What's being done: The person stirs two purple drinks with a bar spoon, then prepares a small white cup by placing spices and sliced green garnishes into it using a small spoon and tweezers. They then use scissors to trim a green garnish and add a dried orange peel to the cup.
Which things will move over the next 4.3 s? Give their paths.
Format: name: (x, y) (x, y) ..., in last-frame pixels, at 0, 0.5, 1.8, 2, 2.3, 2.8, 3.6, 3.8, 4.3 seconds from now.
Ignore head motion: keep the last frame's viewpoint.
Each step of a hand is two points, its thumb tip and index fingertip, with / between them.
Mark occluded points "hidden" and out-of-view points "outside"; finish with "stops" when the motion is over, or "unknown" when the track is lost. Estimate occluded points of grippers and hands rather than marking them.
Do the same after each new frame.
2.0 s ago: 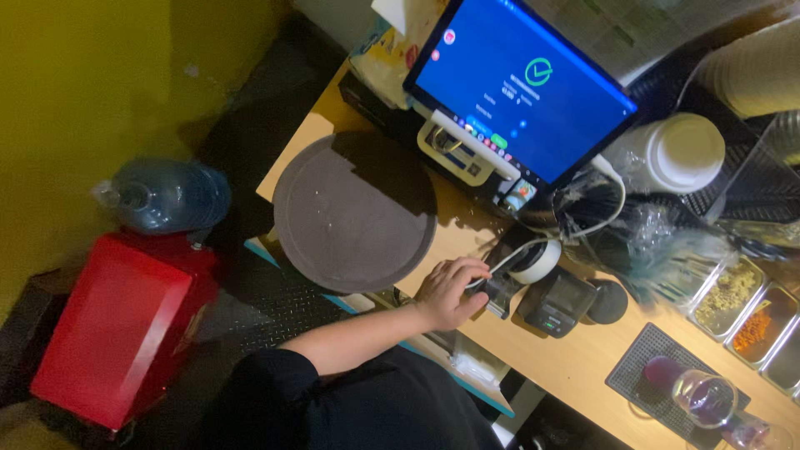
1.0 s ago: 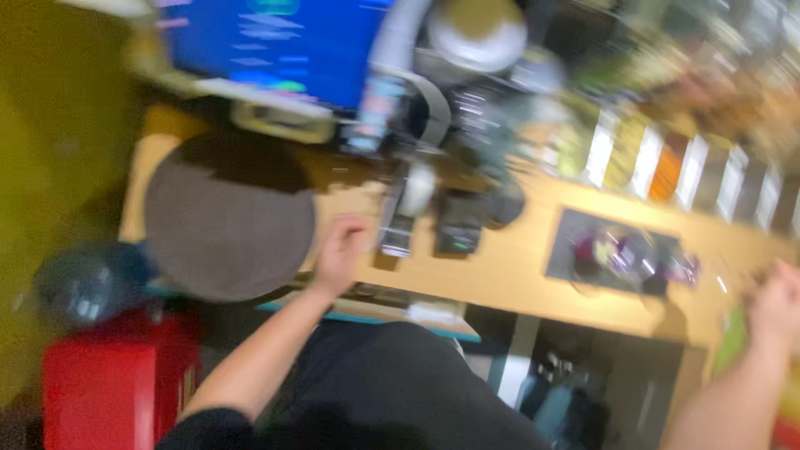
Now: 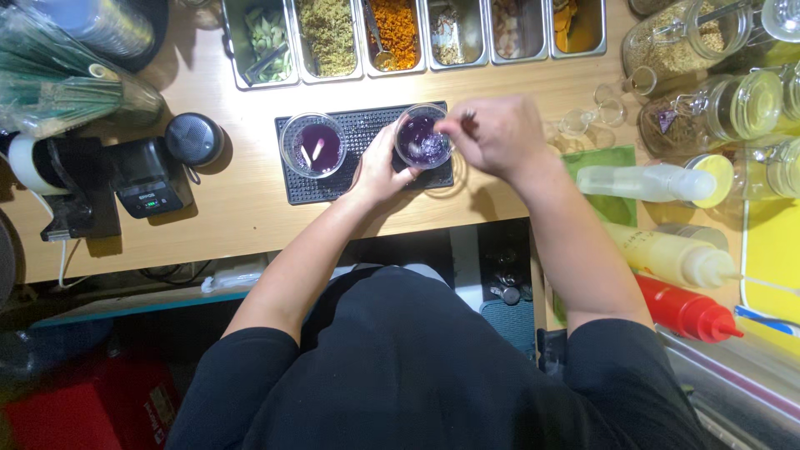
long twisted metal bar spoon: (452, 125) (442, 126) (438, 127) (444, 116) (444, 127) (434, 121) (433, 121) (440, 112) (438, 112)
right hand: (433, 127)/(448, 133) (424, 132)/(436, 132) (425, 129)/(434, 129) (430, 121)/(436, 121) (431, 126)/(439, 126) (422, 127)/(424, 128) (426, 125)/(430, 124) (427, 119)/(437, 118) (426, 115)/(436, 116)

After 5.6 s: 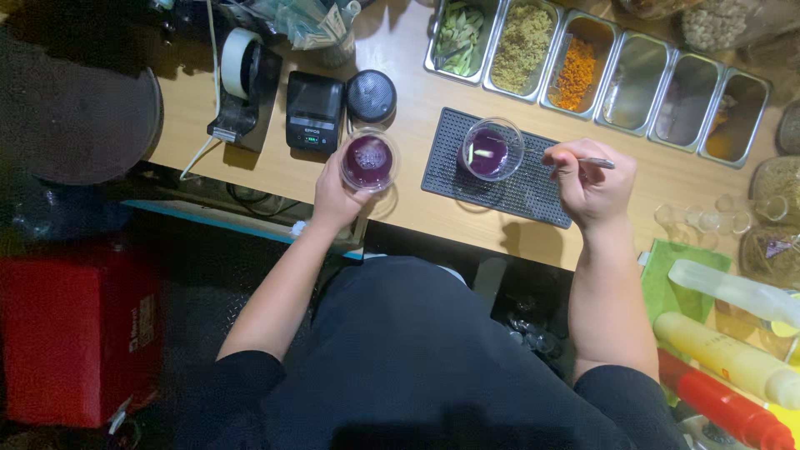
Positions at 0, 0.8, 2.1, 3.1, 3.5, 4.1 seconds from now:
long twisted metal bar spoon: (569, 160) (533, 151) (522, 153) (535, 157) (535, 153) (528, 159)
left hand: (382, 185)/(353, 140) (479, 194)/(464, 126) (477, 181)/(471, 130) (481, 184)/(478, 134) (480, 183)/(476, 132) (485, 180)/(485, 129)
right hand: (556, 148)/(551, 157) (530, 150)/(523, 152) (507, 158)/(506, 157) (526, 154)/(526, 155) (519, 154)/(524, 153) (518, 155)/(520, 155)

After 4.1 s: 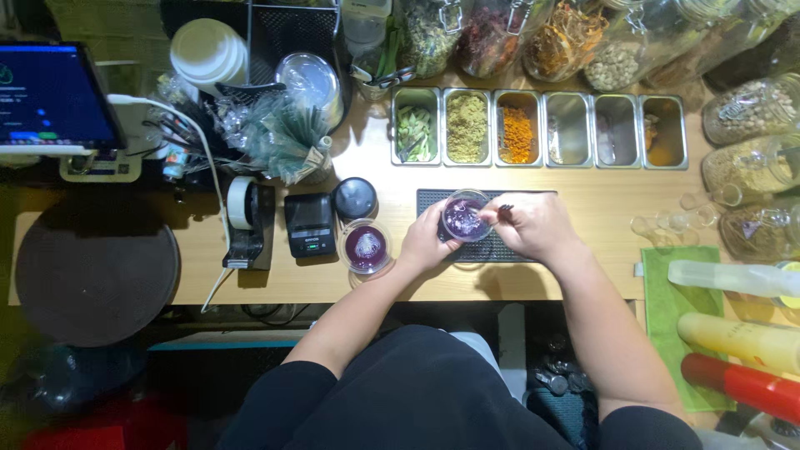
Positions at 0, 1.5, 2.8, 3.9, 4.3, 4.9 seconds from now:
clear plastic cup of purple drink: (466, 216) (463, 214) (451, 198) (447, 207) (447, 231) (448, 231)
long twisted metal bar spoon: (492, 214) (496, 204) (467, 191) (470, 200) (472, 212) (467, 223)
left hand: (465, 241)/(450, 200) (464, 239)/(445, 196) (463, 225)/(427, 191) (452, 236)/(421, 202) (447, 254)/(425, 216) (449, 255)/(429, 216)
right hand: (483, 213)/(485, 212) (483, 206)/(487, 208) (462, 195)/(465, 193) (477, 197)/(467, 199) (470, 216)/(467, 214) (456, 220)/(465, 219)

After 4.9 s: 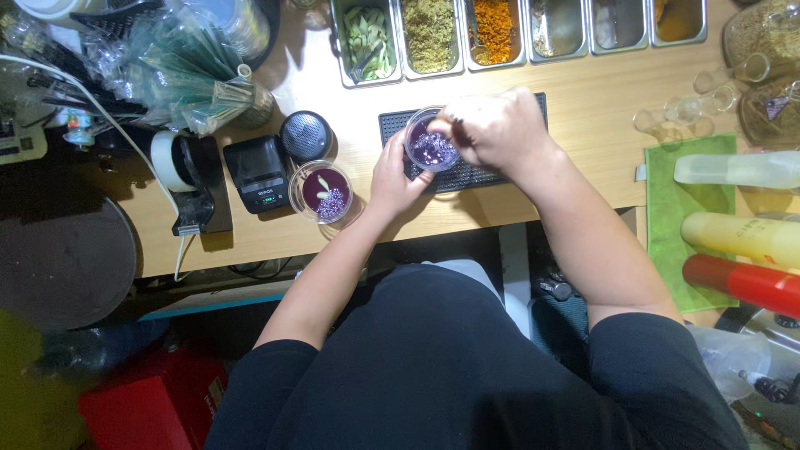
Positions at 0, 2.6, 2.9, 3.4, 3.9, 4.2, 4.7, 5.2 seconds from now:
clear plastic cup of purple drink: (432, 140) (266, 108) (257, 102) (263, 193) (260, 243) (269, 241) (252, 238) (298, 234)
long twisted metal bar spoon: (448, 126) hidden (278, 54) (359, 118) (294, 244) (267, 288) (417, 294) outside
left hand: (435, 168)/(410, 125) (295, 198)/(224, 107) (290, 187)/(214, 101) (291, 228)/(225, 179) (266, 269)/(225, 226) (277, 270)/(239, 226) (276, 255)/(229, 226) (310, 276)/(291, 261)

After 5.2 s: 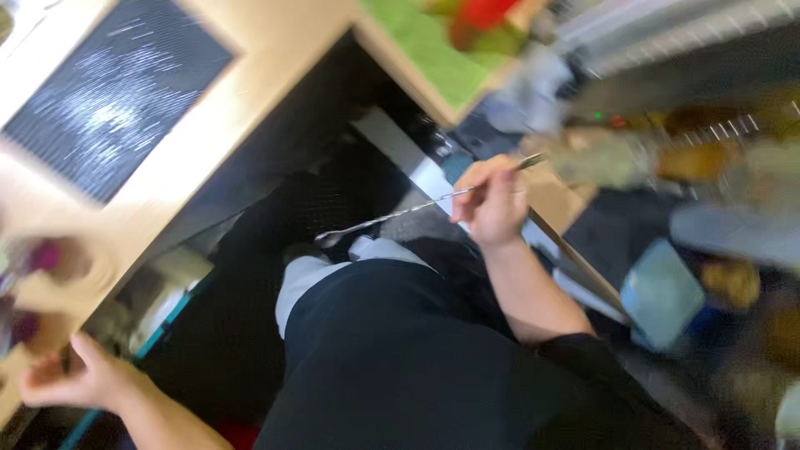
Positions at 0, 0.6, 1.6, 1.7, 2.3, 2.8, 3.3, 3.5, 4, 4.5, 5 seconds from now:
long twisted metal bar spoon: (434, 201) (677, 129) hidden hidden hidden hidden hidden hidden hidden hidden hidden
left hand: (90, 346)/(37, 358) (311, 226)/(300, 215) (290, 272)/(307, 247) (295, 266)/(308, 249) (314, 112)/(338, 137) (294, 143)/(304, 129) (140, 331)/(144, 313) (141, 391)/(149, 374) outside outside (106, 425)/(96, 424)
right hand: (510, 168)/(480, 181) (718, 125)/(695, 127) (234, 264)/(240, 253) (237, 262)/(243, 251) (247, 191)/(255, 188) (254, 187)/(262, 184) (184, 329)/(139, 320) (168, 414)/(139, 410) (298, 194)/(293, 209) (262, 217)/(269, 233) (157, 376)/(137, 361)

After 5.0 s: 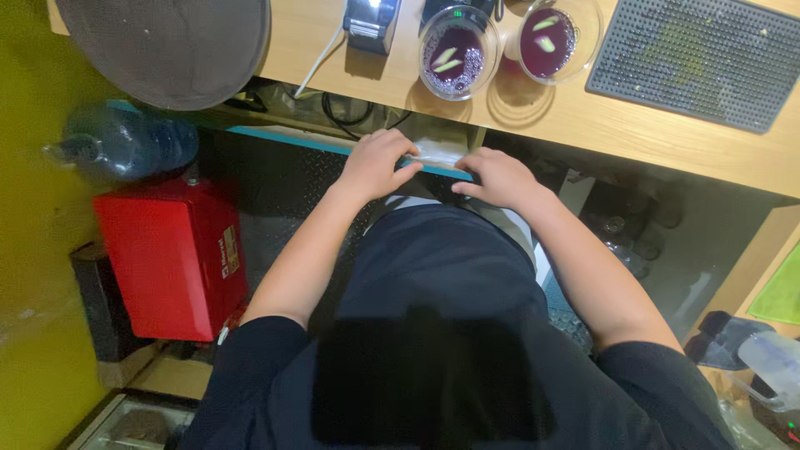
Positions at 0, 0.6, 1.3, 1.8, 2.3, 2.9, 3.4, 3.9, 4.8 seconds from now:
white paper cup: hidden hidden hidden hidden outside (711, 89) (738, 40) (749, 17) (769, 13)
left hand: (419, 169)/(409, 158) (414, 177)/(398, 163) (424, 126)/(402, 128) (421, 109)/(399, 114) (429, 112)/(407, 119) (418, 113)/(403, 112) (421, 127)/(411, 121) (430, 146)/(417, 137) (420, 154)/(421, 148)

